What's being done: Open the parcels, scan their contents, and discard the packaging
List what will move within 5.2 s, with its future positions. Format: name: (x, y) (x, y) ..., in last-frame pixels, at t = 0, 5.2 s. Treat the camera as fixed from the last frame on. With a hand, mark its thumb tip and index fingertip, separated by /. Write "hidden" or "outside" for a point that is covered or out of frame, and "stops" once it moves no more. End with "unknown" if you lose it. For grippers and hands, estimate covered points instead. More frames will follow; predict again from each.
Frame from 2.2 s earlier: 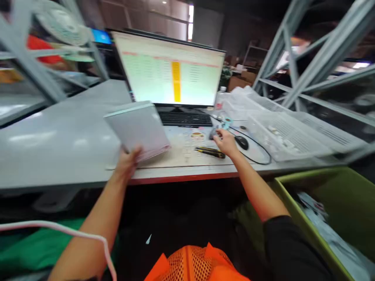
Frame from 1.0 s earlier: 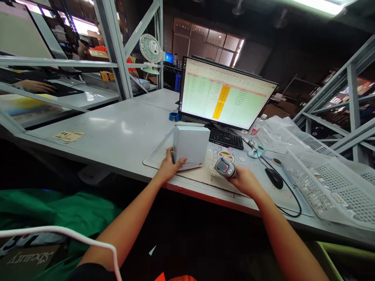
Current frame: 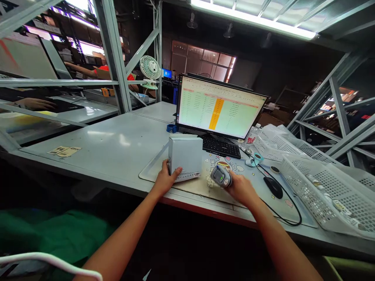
gray barcode scanner: (221, 176) (250, 172)
left hand: (180, 167)/(171, 160) (146, 173)/(144, 189)
right hand: (226, 184)/(228, 179) (257, 177)/(258, 173)

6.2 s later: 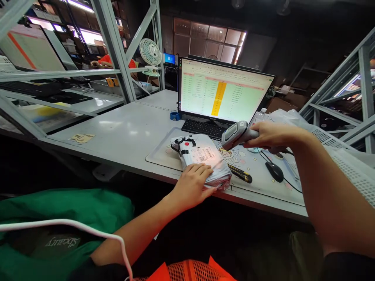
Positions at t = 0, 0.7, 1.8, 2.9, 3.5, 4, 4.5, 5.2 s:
gray barcode scanner: (237, 135) (244, 152) hidden (245, 161) stops
white and red plastic mailer bag: (202, 158) (172, 144) (177, 149) (184, 158) (191, 164) (190, 168) (189, 166) (182, 171)
black and yellow utility knife: (240, 173) (240, 173) (240, 173) (179, 142) (233, 165) (240, 172) stops
left hand: (215, 188)/(216, 172) (148, 140)/(151, 145) (160, 152)/(156, 151) (162, 159)/(163, 156) (168, 145)/(169, 142) (191, 157)/(193, 155) (192, 154)/(192, 156) (164, 199)/(166, 202)
right hand: (243, 146)/(247, 145) (242, 159)/(247, 156) unknown

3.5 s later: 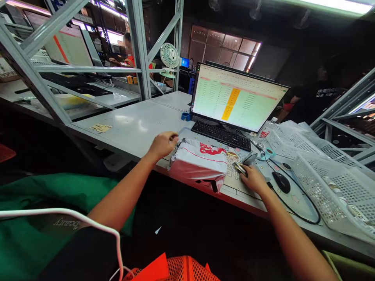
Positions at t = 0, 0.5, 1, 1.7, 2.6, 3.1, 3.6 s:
white and red plastic mailer bag: (199, 163) (198, 167) (197, 165) (191, 170) (185, 222) (250, 263) outside
black and yellow utility knife: (241, 169) (247, 176) stops
taped brown cardboard box: hidden hidden hidden (198, 168) (187, 252) (187, 194) (201, 163)
left hand: (180, 142)/(181, 140) (201, 156)/(203, 155) (202, 153)/(201, 156) (173, 192)/(173, 196) (176, 267)/(184, 226) (164, 202)/(174, 177) (184, 169)/(182, 152)
right hand: (242, 174)/(240, 165) (204, 148)/(198, 142) (207, 144)/(201, 144) (199, 148)/(200, 150) (209, 227)/(205, 215) unknown

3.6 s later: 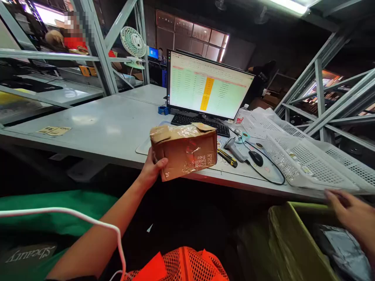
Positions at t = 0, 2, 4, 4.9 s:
black and yellow utility knife: (227, 158) (227, 158) (215, 148) (213, 160)
taped brown cardboard box: (185, 151) (193, 146) stops
left hand: (167, 158)/(163, 144) (183, 156)/(174, 136) unknown
right hand: (324, 184)/(324, 189) (284, 172)/(282, 171) (210, 153)/(210, 145) (208, 161)/(211, 168)

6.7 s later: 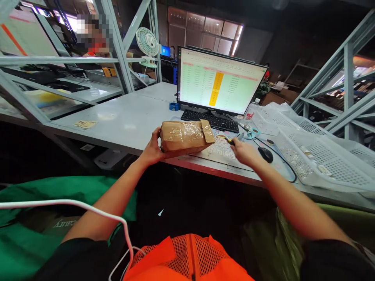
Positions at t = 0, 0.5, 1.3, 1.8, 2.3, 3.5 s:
black and yellow utility knife: (229, 141) (227, 148) (225, 159) stops
left hand: (175, 153)/(161, 127) (174, 150)/(162, 125) (167, 125)/(166, 112) (182, 129)/(179, 128) (182, 110)/(182, 107) (183, 141)/(173, 130)
right hand: (232, 146)/(233, 143) (191, 140)/(189, 130) (186, 145)/(183, 144) (192, 149)/(184, 147) (191, 149)/(184, 147) (179, 151)/(183, 144)

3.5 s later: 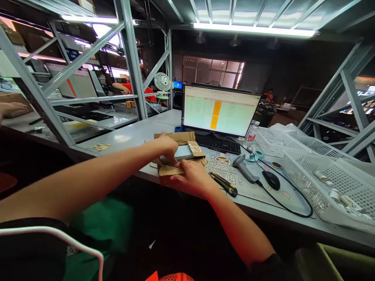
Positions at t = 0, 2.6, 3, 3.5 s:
gray barcode scanner: (244, 168) (244, 168) (240, 163) (233, 166)
white product box: (183, 151) (190, 152) (185, 152) (192, 155)
left hand: (179, 164)/(171, 153) (181, 158)/(177, 154) (173, 157)/(166, 152) (192, 153)/(181, 143)

